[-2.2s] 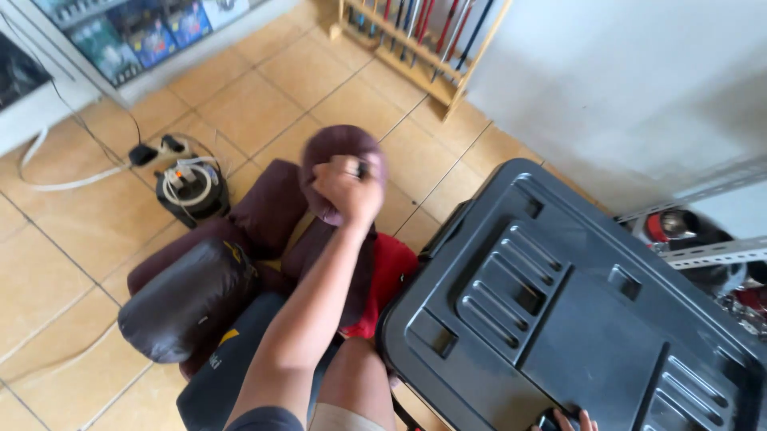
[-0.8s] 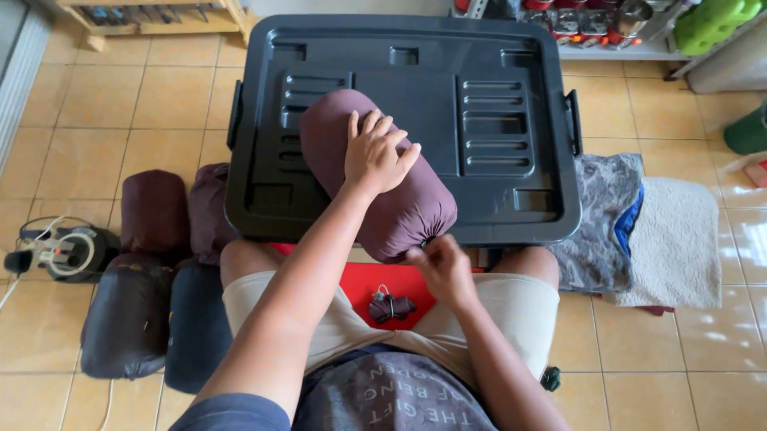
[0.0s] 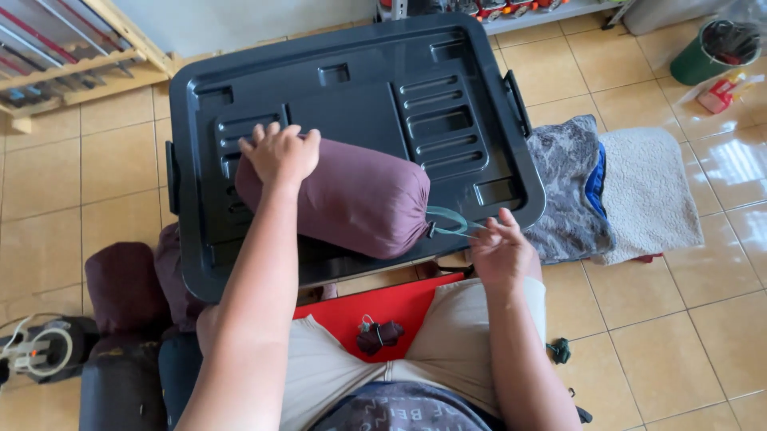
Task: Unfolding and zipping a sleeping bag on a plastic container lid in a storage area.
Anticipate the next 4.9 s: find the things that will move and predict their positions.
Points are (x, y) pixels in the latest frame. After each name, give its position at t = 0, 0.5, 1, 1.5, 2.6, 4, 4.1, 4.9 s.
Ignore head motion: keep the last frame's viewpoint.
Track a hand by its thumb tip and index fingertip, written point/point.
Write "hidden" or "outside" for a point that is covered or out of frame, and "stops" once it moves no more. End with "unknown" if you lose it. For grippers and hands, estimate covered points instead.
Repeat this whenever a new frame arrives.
maroon drawstring stuff sack: (338, 198) (338, 203) (336, 204) (341, 203) (335, 201) (351, 212) (351, 211) (364, 219)
left hand: (313, 131)/(299, 131) (303, 138)/(286, 135) (299, 143)/(282, 138) (300, 145)/(284, 142) (437, 238)/(424, 193) (423, 167)/(421, 156) (328, 135)/(325, 125) (260, 225)/(273, 238)
right hand: (495, 226)/(503, 213) (526, 216)/(549, 208) (418, 253)/(425, 232) (599, 248)/(612, 234) (392, 297)/(390, 295) (418, 285)/(410, 281) (452, 250)/(444, 238) (448, 218)/(447, 207)

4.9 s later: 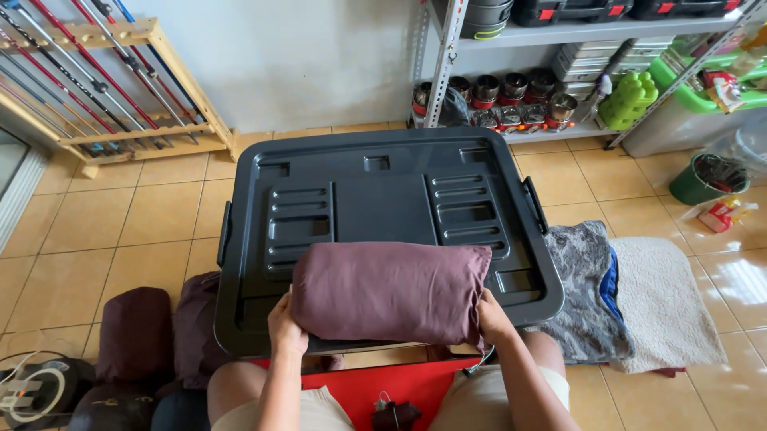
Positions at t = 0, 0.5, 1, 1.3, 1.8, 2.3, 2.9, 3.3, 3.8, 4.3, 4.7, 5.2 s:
maroon drawstring stuff sack: (389, 292) (388, 289) (388, 291) (386, 290) (390, 292) (398, 291) (370, 304) (378, 282) (370, 292) (368, 288) (378, 293) (382, 295)
blue sleeping bag: hidden hidden hidden hidden (500, 286) (497, 286) (492, 291) (485, 258) (491, 271) (491, 274) (493, 281) (501, 262)
left hand: (293, 287)/(303, 300) (291, 284)/(301, 286) (290, 284)/(297, 289) (281, 288)/(287, 296) (270, 289)/(275, 295) (301, 266)/(316, 280) (262, 288)/(259, 323) (284, 284)/(297, 299) (264, 288)/(260, 326) (284, 300)/(287, 306) (284, 273)/(294, 280) (291, 295)/(303, 300)
right hand: (470, 301)/(468, 291) (464, 295)/(464, 290) (456, 296)/(455, 298) (454, 298)/(455, 302) (486, 297)/(488, 301) (477, 295)/(487, 299) (521, 266)/(523, 278) (485, 277)/(493, 268) (495, 270)/(504, 292) (532, 270)/(529, 274) (524, 254)/(544, 245) (459, 264)/(454, 266)

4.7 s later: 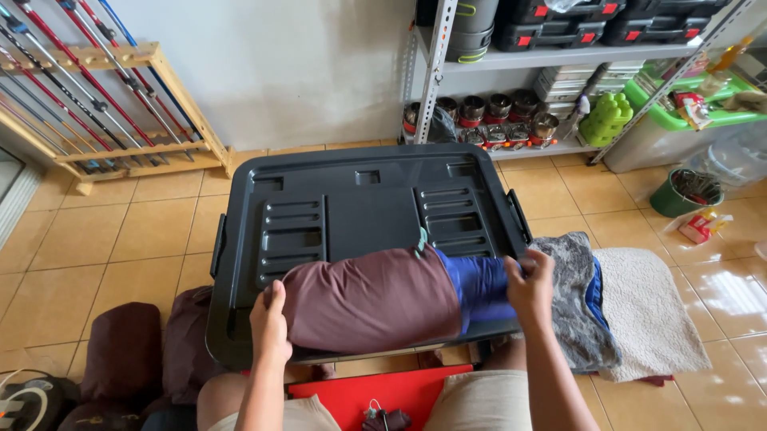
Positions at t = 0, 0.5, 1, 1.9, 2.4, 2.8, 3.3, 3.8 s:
maroon drawstring stuff sack: (369, 300) (373, 303) (369, 303) (291, 334) (318, 323) (319, 325) (319, 318) (383, 316)
blue sleeping bag: (479, 289) (486, 269) (487, 271) (450, 287) (442, 220) (440, 187) stops
left hand: (277, 281)/(287, 289) (284, 303)/(296, 309) (266, 306)/(275, 317) (263, 319)/(237, 303) (342, 313)/(321, 294) (340, 311)/(321, 295) (342, 307)/(313, 290) (331, 335)/(327, 325)
right hand: (508, 261)/(527, 253) (446, 271)/(442, 274) (461, 272)/(466, 287) (442, 363)/(440, 310) (416, 245)/(427, 202) (407, 197)/(421, 158) (359, 288)/(370, 267) (457, 305)/(459, 306)

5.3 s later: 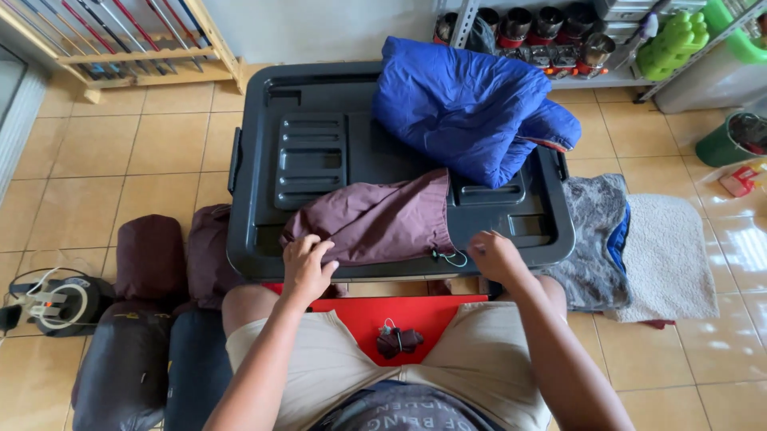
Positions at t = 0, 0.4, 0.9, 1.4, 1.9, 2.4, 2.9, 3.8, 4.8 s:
maroon drawstring stuff sack: (374, 223) (367, 222) (385, 262) (394, 207) (401, 241) (383, 238) (374, 236) (383, 236) (386, 231)
left hand: (335, 264)/(331, 247) (325, 259)/(319, 257) (336, 255)/(329, 241) (306, 183)/(306, 183) (345, 237)/(351, 231) (332, 233)/(329, 220) (299, 207)/(296, 211) (356, 226)/(347, 219) (332, 287)/(339, 252)
right hand: (469, 249)/(471, 244) (435, 255)/(436, 243) (448, 299)/(448, 280) (494, 199)/(489, 193) (452, 260)/(453, 252) (442, 244)/(446, 221) (432, 250)/(434, 230) (407, 230)/(422, 199) (442, 289)/(434, 255)

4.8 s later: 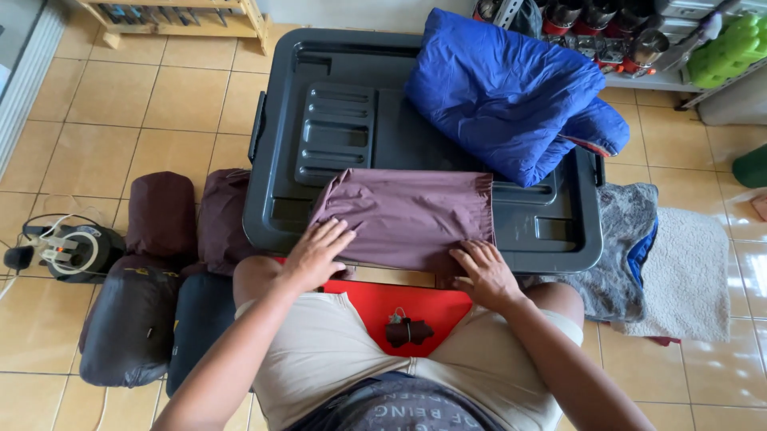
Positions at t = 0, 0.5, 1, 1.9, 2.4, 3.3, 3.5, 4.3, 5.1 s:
maroon drawstring stuff sack: (405, 219) (403, 217) (407, 213) (400, 211) (392, 206) (409, 212) (408, 217) (389, 220) (398, 217)
left hand: (344, 269)/(356, 235) (338, 255)/(339, 239) (334, 215)/(328, 218) (321, 206)/(315, 211) (413, 261)/(400, 223) (346, 197)/(345, 171) (343, 193)/(341, 189) (410, 240)/(405, 214) (340, 208)/(344, 175)
right hand: (455, 285)/(453, 249) (486, 260)/(479, 249) (480, 227)/(499, 216) (479, 218)/(487, 216) (409, 256)/(421, 222) (473, 201)/(471, 172) (470, 197)/(464, 175) (403, 252)/(407, 211) (457, 224)/(452, 187)

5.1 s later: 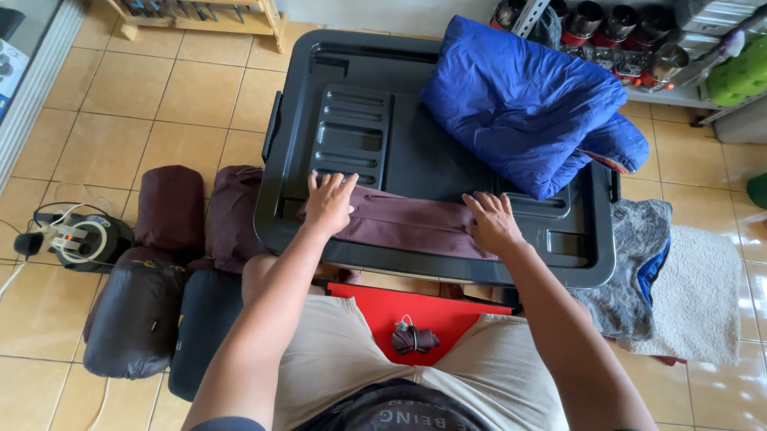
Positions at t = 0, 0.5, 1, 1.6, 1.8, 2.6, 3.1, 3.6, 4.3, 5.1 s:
maroon drawstring stuff sack: (407, 223) (408, 237) (406, 235) (408, 229) (408, 230) (404, 227) (396, 244) (374, 191) stops
left hand: (349, 211)/(355, 178) (335, 228)/(337, 231) (398, 239)/(400, 222) (366, 235)/(348, 208) (360, 233)/(349, 209) (343, 213)/(337, 203) (332, 258)/(326, 252) (390, 256)/(381, 252) (395, 269)/(394, 250) (388, 269)/(391, 263)
right hand: (466, 232)/(463, 195) (474, 245)/(482, 243) (487, 273)/(479, 256) (500, 277)/(485, 253) (483, 277)/(483, 258) (460, 252)/(472, 235) (482, 236)/(481, 228) (409, 255)/(383, 230) (406, 266)/(413, 265) (405, 268)/(406, 262)

